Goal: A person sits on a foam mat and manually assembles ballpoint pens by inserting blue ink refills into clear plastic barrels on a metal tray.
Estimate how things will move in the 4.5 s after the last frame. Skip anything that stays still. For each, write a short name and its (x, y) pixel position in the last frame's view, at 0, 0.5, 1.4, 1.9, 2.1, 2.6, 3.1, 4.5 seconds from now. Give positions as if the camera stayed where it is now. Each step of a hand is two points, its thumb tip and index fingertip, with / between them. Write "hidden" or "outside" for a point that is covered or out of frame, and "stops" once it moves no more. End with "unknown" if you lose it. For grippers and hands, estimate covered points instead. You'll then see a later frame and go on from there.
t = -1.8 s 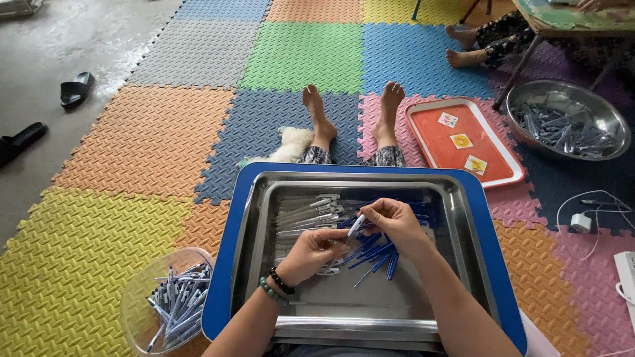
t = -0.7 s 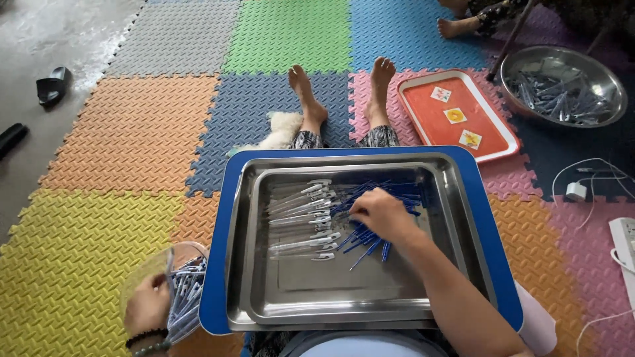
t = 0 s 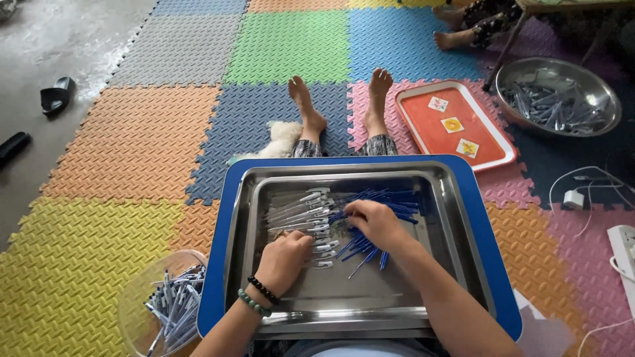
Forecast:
left hand: (308, 251)/(309, 244) (331, 228)/(338, 213) (335, 237)/(340, 220) (335, 237)/(343, 220) (333, 232)/(338, 216) (327, 224)/(328, 205) (327, 223)/(327, 204) (335, 236)/(340, 216)
right hand: (352, 221)/(347, 210) (359, 195)/(359, 185) (352, 205)/(351, 200) (349, 209)/(346, 205) (352, 208)/(348, 205) (355, 244)/(351, 240) (352, 240)/(353, 238) (353, 198)/(348, 184)

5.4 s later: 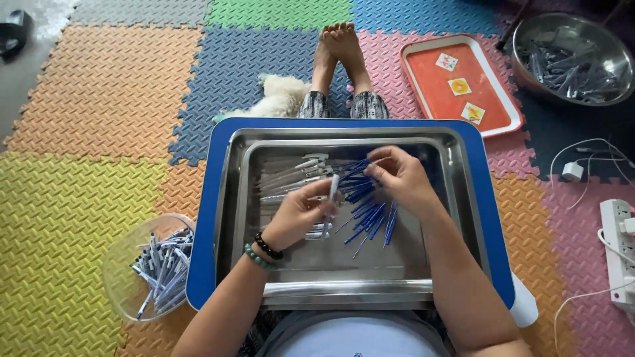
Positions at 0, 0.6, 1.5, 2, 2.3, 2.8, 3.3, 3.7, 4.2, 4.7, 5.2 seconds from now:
clear pen barrel with white clip: (330, 196) (337, 196) (338, 191) (342, 188) (342, 188) (342, 188) (233, 225) (165, 248) hidden hidden hidden
blue pen insert: (375, 165) (354, 167) (348, 175) hidden hidden hidden hidden hidden hidden hidden hidden
left hand: (332, 202)/(334, 177) (332, 207)/(341, 183) (331, 201)/(339, 189) (330, 202)/(337, 192) (330, 202)/(336, 193) (329, 200)/(336, 194) (236, 185)/(239, 171) (173, 255)/(166, 243) (308, 245)/(316, 237) (339, 218)/(346, 196) (343, 211)/(343, 183)
right hand: (369, 170)/(367, 158) (357, 170)/(357, 150) (353, 168)/(353, 164) (360, 162)/(357, 163) (358, 164)/(356, 168) (357, 166)/(352, 168) (346, 198)/(347, 196) (344, 205)/(345, 202) (350, 194)/(348, 186) (357, 174)/(355, 166) (348, 181)/(349, 174)

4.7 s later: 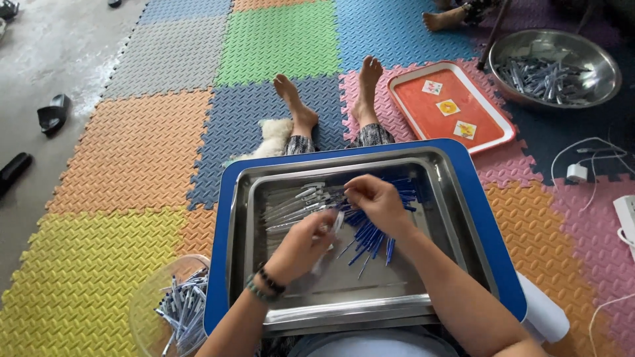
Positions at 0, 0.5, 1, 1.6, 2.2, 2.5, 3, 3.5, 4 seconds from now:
clear pen barrel with white clip: (332, 231) (338, 221) (329, 216) (322, 212) (323, 214) (325, 214) (326, 214) (335, 226) (324, 211)
left hand: (336, 238)/(339, 217) (340, 231)/(338, 205) (329, 222)/(325, 191) (323, 219)/(316, 190) (325, 221)/(319, 192) (326, 222)/(323, 193) (327, 221)/(324, 193) (334, 234)/(338, 207) (324, 220)/(321, 188)
right hand: (350, 195)/(346, 188) (342, 202)/(342, 196) (367, 174)/(366, 170) (365, 185)/(369, 182) (367, 194)/(371, 190) (354, 186)/(350, 180) (355, 184)/(350, 184) (351, 191)/(346, 193) (374, 199)/(371, 194)

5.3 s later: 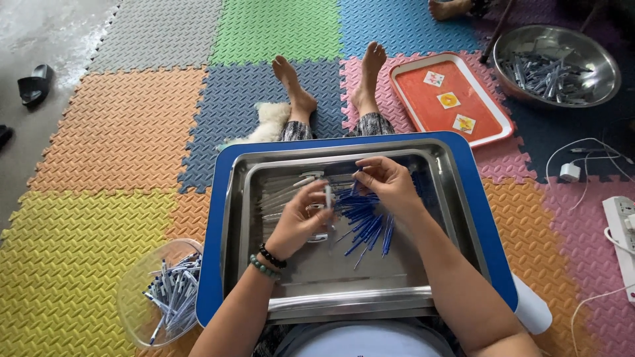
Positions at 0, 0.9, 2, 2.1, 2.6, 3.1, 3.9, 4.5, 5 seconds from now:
clear pen barrel with white clip: (328, 204) (339, 212) (339, 197) (340, 197) (340, 199) (340, 198) hidden hidden hidden
left hand: (330, 210)/(324, 179) (337, 221)/(343, 195) (327, 210)/(332, 201) (325, 210)/(331, 202) (326, 210)/(332, 204) (325, 211)/(333, 203) (179, 261)/(170, 254) (276, 204)/(288, 187) (291, 214)/(299, 200)
right hand: (359, 174)/(358, 163) (351, 178)/(353, 173) (355, 174)/(354, 179) (354, 175)/(353, 181) (352, 175)/(357, 196) (350, 175)/(358, 202) (343, 212)/(342, 206) (345, 203)/(340, 192) (344, 202)/(338, 193)

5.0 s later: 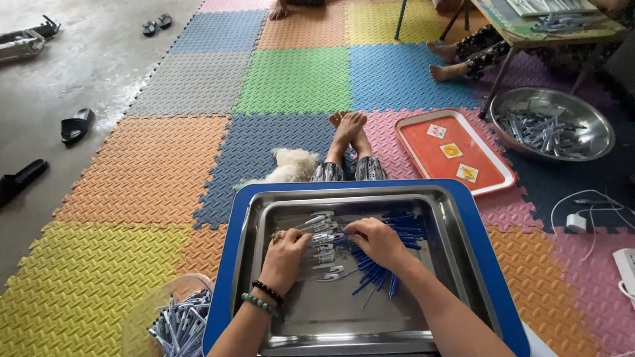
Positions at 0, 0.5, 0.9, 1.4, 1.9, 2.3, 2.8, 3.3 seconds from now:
clear pen barrel with white clip: hidden (349, 241) (348, 247) (345, 247) (338, 243) (332, 239) stops
left hand: (301, 249)/(309, 235) (349, 262)/(350, 232) (350, 269)/(349, 235) (347, 264)/(349, 235) (342, 254)/(340, 231) (336, 245)/(334, 226) stops
right hand: (353, 238)/(347, 229) (358, 223)/(356, 215) (350, 231)/(348, 224) (350, 231)/(352, 231) (371, 242)/(366, 233) (368, 243)/(370, 238) (358, 237)/(358, 230) (361, 237)/(361, 231)

